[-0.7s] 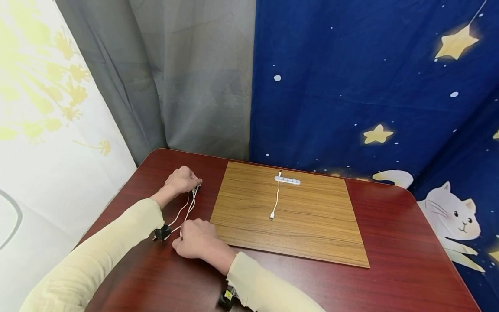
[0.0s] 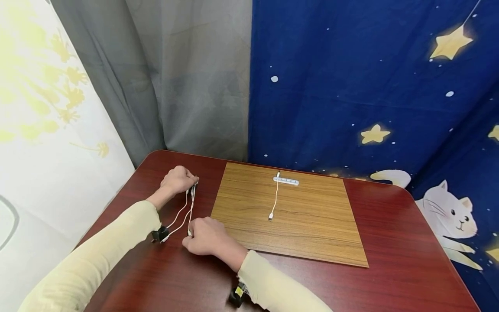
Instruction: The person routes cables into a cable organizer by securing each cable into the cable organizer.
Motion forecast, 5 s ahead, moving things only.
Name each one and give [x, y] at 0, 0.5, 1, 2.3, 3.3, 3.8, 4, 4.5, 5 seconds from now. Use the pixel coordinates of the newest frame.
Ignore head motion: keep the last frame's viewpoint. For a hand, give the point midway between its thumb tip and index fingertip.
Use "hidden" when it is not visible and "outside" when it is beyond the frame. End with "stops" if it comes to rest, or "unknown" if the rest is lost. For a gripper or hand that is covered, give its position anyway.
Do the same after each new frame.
white charging cable: [191, 209] [195, 205] [200, 202] [210, 199] [219, 196] [222, 196] [223, 195] [226, 194] [228, 193]
left hand: [189, 183] [191, 180] [194, 177] [202, 173] [211, 169] [213, 169] [213, 169] [216, 168] [219, 168]
right hand: [189, 241] [193, 239] [201, 234] [213, 232] [221, 230] [224, 229] [226, 228] [231, 227] [232, 227]

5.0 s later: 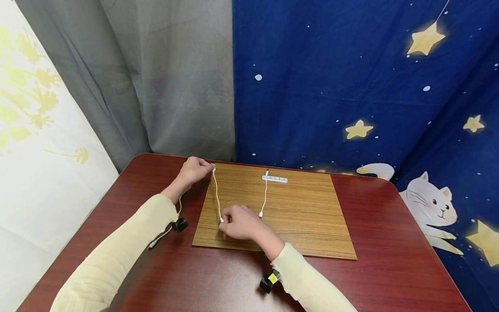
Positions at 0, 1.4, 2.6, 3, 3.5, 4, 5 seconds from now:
white charging cable: [217, 194] [223, 194] [228, 192] [228, 191] [232, 191] [235, 190] [239, 189]
left hand: [207, 169] [214, 168] [220, 166] [222, 164] [225, 164] [229, 163] [234, 163]
right hand: [222, 227] [226, 227] [230, 226] [231, 224] [233, 225] [237, 224] [240, 223]

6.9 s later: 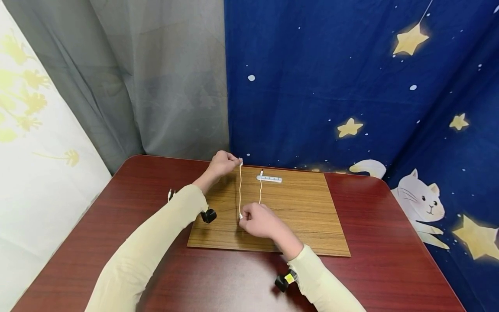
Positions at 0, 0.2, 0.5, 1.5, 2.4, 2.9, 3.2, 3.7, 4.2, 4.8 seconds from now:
white charging cable: [240, 189] [241, 190] [242, 189] [247, 190] [248, 191] [252, 190] [254, 189] [258, 187] stops
left hand: [235, 164] [236, 164] [237, 165] [241, 166] [243, 167] [246, 165] [250, 164] [255, 162] [258, 164] [257, 168]
right hand: [242, 223] [242, 223] [243, 224] [247, 224] [249, 224] [252, 223] [254, 222] [255, 221] [257, 219] [258, 218]

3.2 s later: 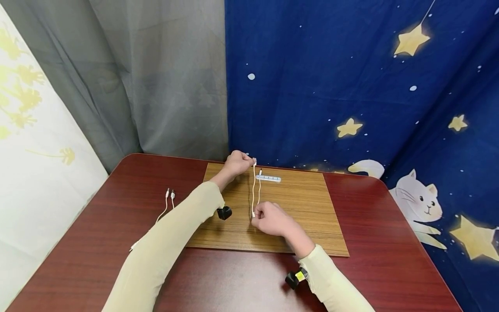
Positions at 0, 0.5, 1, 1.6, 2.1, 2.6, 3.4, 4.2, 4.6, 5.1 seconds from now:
white charging cable: [253, 189] [258, 187] [260, 188] [260, 190] stops
left hand: [249, 164] [255, 162] [257, 163] [256, 167] [256, 169] [259, 170] [260, 171] [260, 172] [260, 172] [257, 169]
right hand: [253, 222] [254, 221] [256, 219] [257, 218] [261, 215] [264, 214] [268, 216] [263, 219] [260, 219] [257, 217]

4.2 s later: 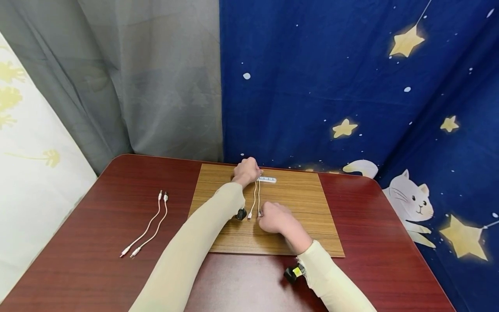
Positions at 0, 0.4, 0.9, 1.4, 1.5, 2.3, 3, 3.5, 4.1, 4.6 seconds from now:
left hand: [255, 172] [255, 172] [253, 169] [240, 172] [240, 174] [227, 177] [206, 179] [196, 181] [179, 186] [168, 188]
right hand: [259, 220] [256, 220] [252, 219] [248, 218] [246, 218] [240, 219] [228, 221] [219, 222] [207, 227] [197, 231]

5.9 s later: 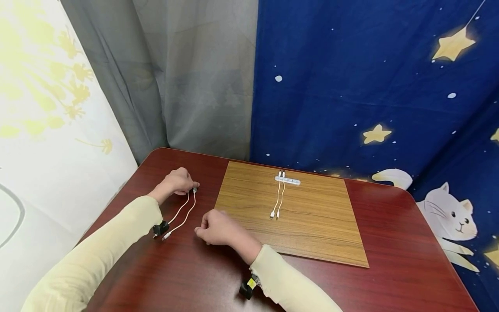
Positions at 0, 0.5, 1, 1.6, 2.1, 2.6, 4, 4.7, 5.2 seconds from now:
white charging cable: [187, 215] [187, 215] [187, 215] [191, 213] [185, 211] [184, 208] [189, 206] [191, 204] [198, 202]
left hand: [188, 187] [189, 189] [189, 189] [189, 190] [189, 189] [189, 188] [188, 183] [188, 180] [194, 177]
right hand: [195, 234] [174, 241] [163, 244] [164, 240] [166, 242] [169, 242] [184, 239] [191, 236] [199, 234]

